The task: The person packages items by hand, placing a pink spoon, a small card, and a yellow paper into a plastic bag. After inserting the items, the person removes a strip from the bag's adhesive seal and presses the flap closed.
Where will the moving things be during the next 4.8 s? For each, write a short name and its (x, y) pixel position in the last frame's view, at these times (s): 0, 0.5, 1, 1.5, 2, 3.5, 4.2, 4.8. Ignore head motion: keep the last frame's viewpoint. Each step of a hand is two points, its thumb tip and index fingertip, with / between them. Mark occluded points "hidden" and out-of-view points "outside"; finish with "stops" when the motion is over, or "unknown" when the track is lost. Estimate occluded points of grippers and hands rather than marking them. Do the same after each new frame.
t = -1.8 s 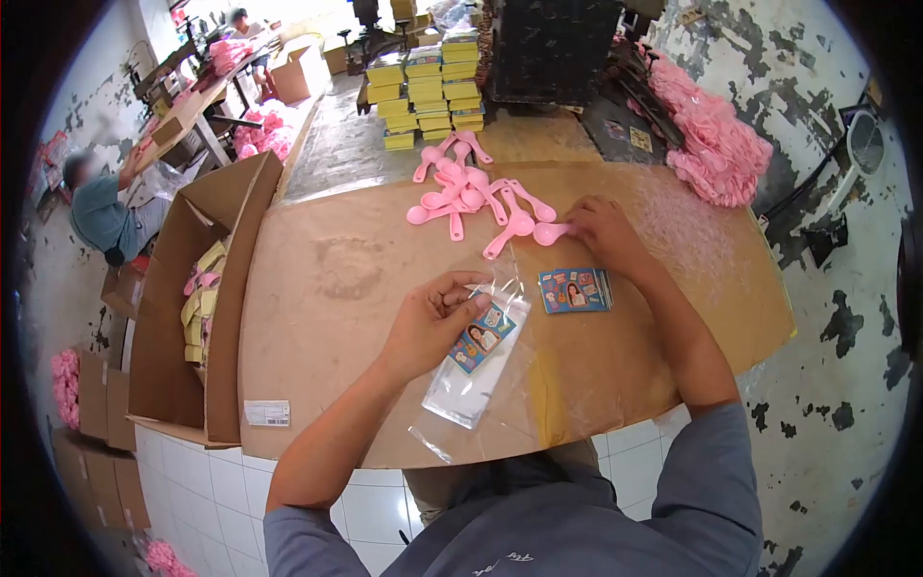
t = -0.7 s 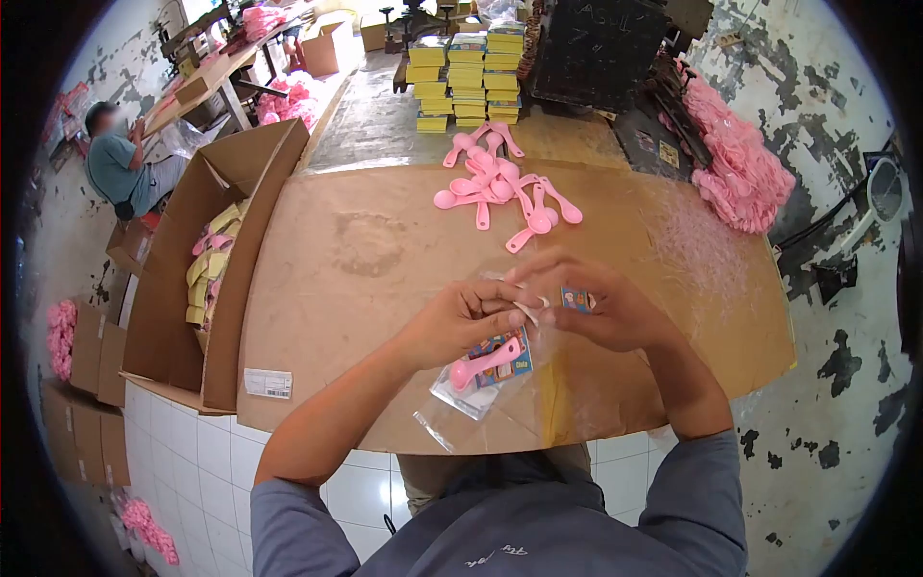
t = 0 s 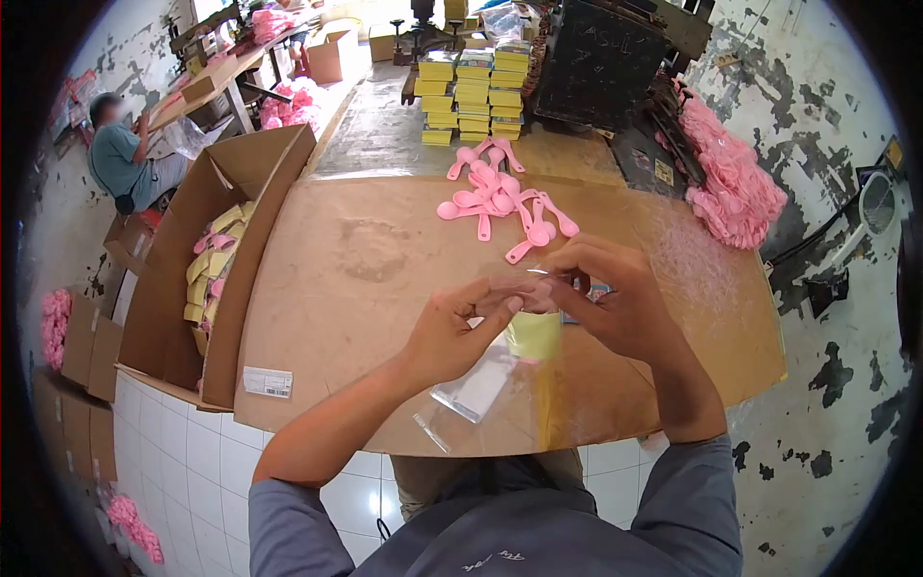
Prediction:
clear plastic bag: (534, 326) (505, 342) (511, 324) (513, 321) (528, 324) (516, 302) hidden hidden
blue picture card with yellow back: (534, 336) (508, 351) (511, 333) (512, 331) (527, 328) (516, 299) hidden hidden
pink plastic spoon: hidden hidden hidden (505, 366) (524, 357) (520, 346) hidden hidden
left hand: (516, 304)/(531, 283) (508, 309)/(507, 279) (503, 290)/(511, 266) (500, 280)/(505, 270) (510, 298)/(516, 288) (487, 291)/(493, 281) (502, 354)/(497, 331) (500, 316)/(500, 306)
right hand: (550, 287)/(547, 266) (522, 292)/(522, 274) (711, 259)/(704, 256) (582, 298)/(577, 277) (550, 298)/(540, 289) (573, 296)/(562, 272) (700, 253)/(695, 250) (608, 283)/(608, 266)

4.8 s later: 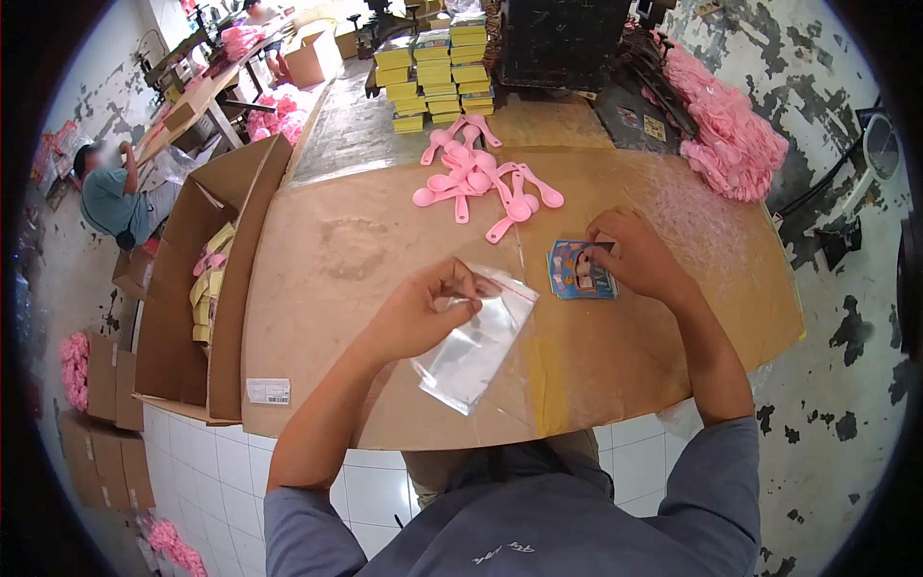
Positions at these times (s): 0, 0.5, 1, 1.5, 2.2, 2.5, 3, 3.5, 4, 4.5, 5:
clear plastic bag: (476, 335) (476, 334) (473, 340) (483, 329) (472, 323) (472, 325) (472, 328) (472, 329) (475, 326) (491, 313) (503, 318)
blue picture card with yellow back: (583, 267) (548, 268) (520, 308) (507, 315) (473, 317) (473, 320) (474, 318) (474, 321) (475, 324) (484, 326) (497, 330)
pink plastic spoon: (542, 186) (542, 186) (542, 186) (542, 186) (542, 186) (540, 178) (517, 239) (521, 238) (486, 291) (504, 310) hidden
left hand: (476, 302)/(474, 292) (491, 302)/(483, 260) (498, 317)/(499, 274) (496, 313)/(503, 271) (480, 288)/(485, 274) (483, 288)/(488, 272) (486, 288)/(493, 268) (487, 290)/(495, 263) (482, 285)/(497, 278) (483, 291)/(495, 257) (489, 303)/(496, 265)
right hand: (597, 253)/(594, 234) (560, 261)/(552, 244) (527, 301)/(514, 280) (526, 309)/(515, 291) (645, 173)/(642, 164) (545, 189)/(541, 172) (514, 238)/(508, 191) (524, 229)/(528, 176) (514, 252)/(504, 219) (514, 281)/(510, 268) (512, 267)/(514, 254)

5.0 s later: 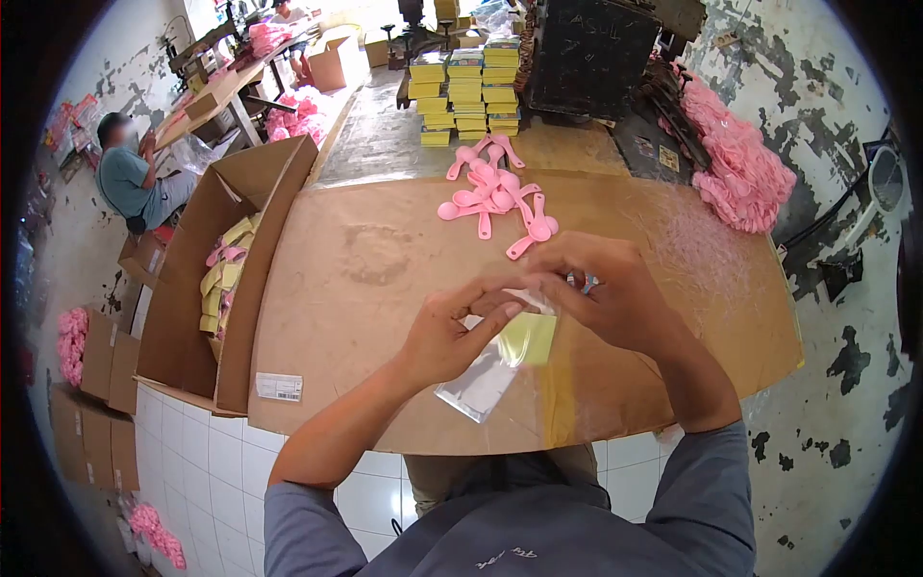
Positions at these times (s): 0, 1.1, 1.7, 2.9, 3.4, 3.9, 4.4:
clear plastic bag: (528, 329) (513, 326) (517, 317) (524, 321) (434, 223) hidden hidden
blue picture card with yellow back: (528, 338) (513, 333) (517, 319) (524, 320) (431, 219) hidden hidden
pink plastic spoon: hidden (506, 363) (515, 345) (531, 350) (464, 261) hidden hidden
left hand: (514, 315)/(522, 280) (503, 294)/(512, 266) (499, 286)/(508, 269) (497, 293)/(507, 282) (402, 212)/(413, 204) (493, 322)/(480, 303) (495, 316)/(481, 306)
right hand: (541, 282)/(544, 269) (715, 236)/(710, 213) (533, 305)/(519, 284) (544, 304)/(533, 274) (562, 285)/(548, 256) (612, 302)/(607, 276) (612, 272)/(610, 262)

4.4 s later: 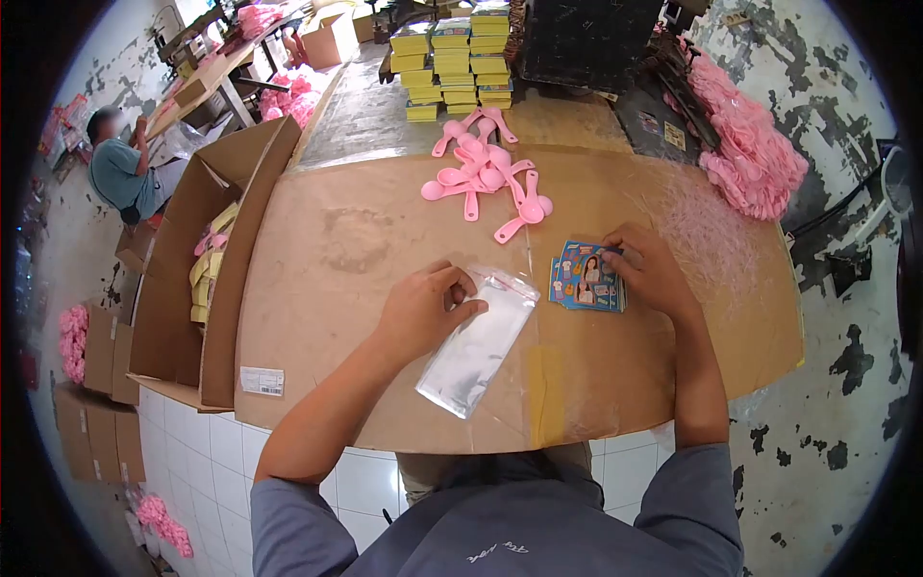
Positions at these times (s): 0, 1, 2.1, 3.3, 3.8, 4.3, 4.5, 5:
blue picture card with yellow back: (590, 273) (547, 288) (462, 334) (453, 358) (473, 353) (472, 353) (479, 355) (483, 346)
pink plastic spoon: (534, 192) (534, 192) (528, 173) (464, 354) (467, 365) (468, 382) (465, 385) (482, 377)
left hand: (480, 308)/(465, 296) (495, 301)/(488, 254) (483, 287)/(488, 259) (481, 289)/(495, 270) (489, 310)/(501, 270) (481, 304)/(484, 267) (487, 310)/(490, 269) (484, 292)/(494, 261)
right hand: (610, 260)/(609, 249) (562, 287)/(557, 251) (534, 191)/(534, 164) (515, 303)/(506, 294) (524, 292)/(523, 279) (499, 286)/(499, 270) (519, 263)/(526, 252) (710, 226)/(706, 203)

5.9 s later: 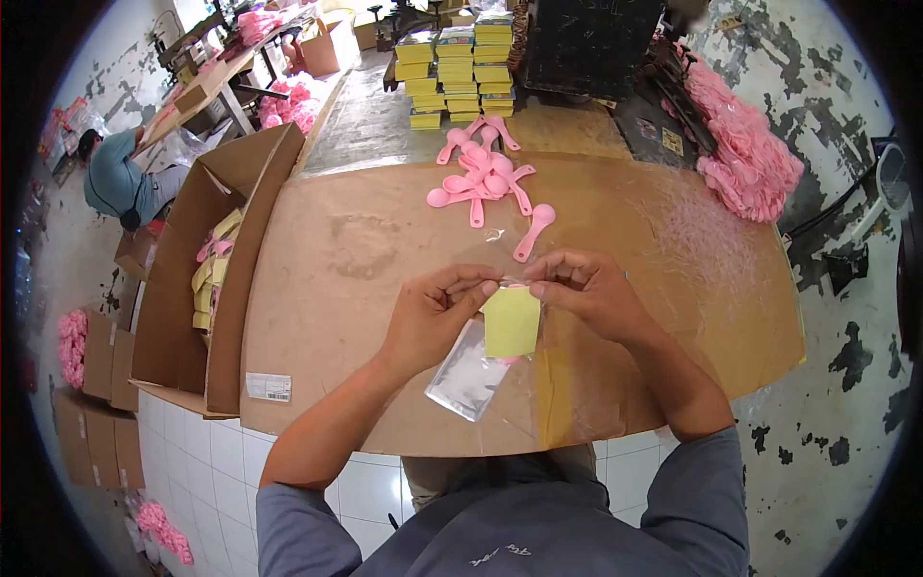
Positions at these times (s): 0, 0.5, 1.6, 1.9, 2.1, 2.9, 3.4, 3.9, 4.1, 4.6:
clear plastic bag: (511, 317) (518, 322) (516, 297) (294, 165) (233, 206) hidden hidden hidden hidden hidden
blue picture card with yellow back: (511, 322) (518, 322) (516, 296) (288, 168) (233, 206) hidden hidden hidden hidden hidden
pink plastic spoon: (508, 359) (519, 359) (527, 336) (324, 141) hidden hidden hidden hidden hidden hidden
blue picture card with yellow back: (587, 298) (587, 298) (587, 298) (587, 298) (587, 298) (586, 279) (530, 337) (556, 266) (544, 297) (503, 312)
left hand: (490, 288)/(498, 275) (485, 299)/(498, 288) (496, 307)/(498, 281) (286, 201)/(300, 176) (416, 231)/(406, 207) (478, 305)/(470, 295) (469, 279)/(467, 274) (484, 279)/(473, 248) (493, 293)/(486, 255) (493, 295)/(486, 256)
right hand: (537, 288)/(527, 278) (555, 291)/(540, 286) (544, 295)/(530, 275) (574, 255)/(565, 242) (592, 264)/(588, 246) (602, 261)/(599, 253) (539, 322)/(522, 309) (563, 256)/(558, 240) (553, 278)/(542, 261) (528, 299)/(521, 274)

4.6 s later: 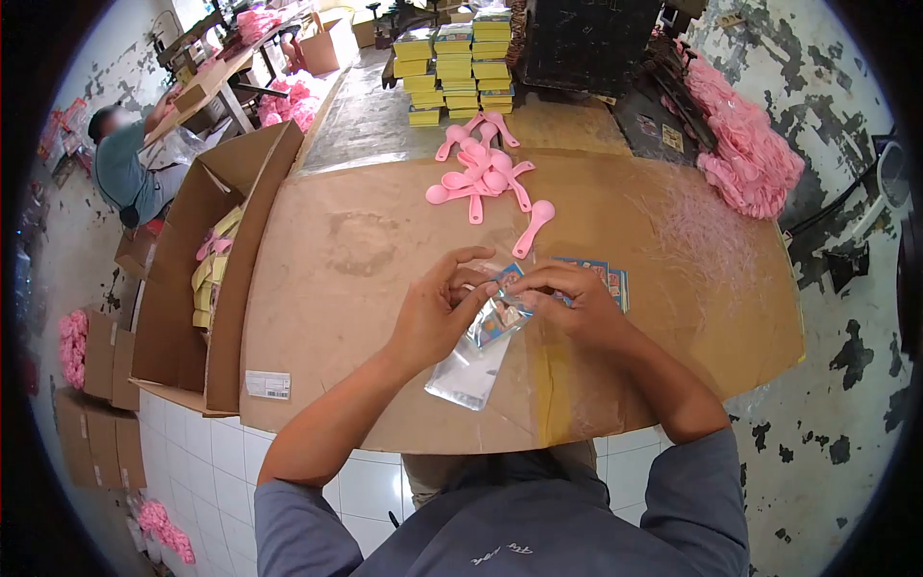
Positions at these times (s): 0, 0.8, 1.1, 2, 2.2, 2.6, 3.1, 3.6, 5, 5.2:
clear plastic bag: (483, 326) (484, 309) (481, 324) (486, 324) (481, 334) (532, 308) (505, 342) (504, 350) (516, 312) (514, 310)
blue picture card with yellow back: (499, 307) (483, 312) (487, 320) (495, 319) (482, 336) (490, 344) (503, 357) (502, 364) (516, 315) (514, 316)
pink plastic spoon: (534, 228) (519, 238) (554, 232) (495, 315) (475, 341) (539, 333) hidden hidden hidden hidden
left hand: (492, 291)/(485, 252) (489, 286)/(487, 253) (498, 302)/(500, 266) (500, 293)/(509, 276) (497, 299)/(511, 286) (498, 313)/(511, 257) (501, 307)/(510, 266) (504, 320)/(507, 275) (489, 282)/(499, 270) (485, 279)/(495, 268)
right hand: (527, 295)/(520, 270) (544, 239)/(520, 219) (573, 212)/(564, 172) (532, 273)/(518, 238) (536, 258)/(520, 242) (550, 291)/(545, 275) (539, 271)/(535, 252) (519, 274)/(520, 252) (536, 275)/(526, 266) (540, 273)/(530, 266)

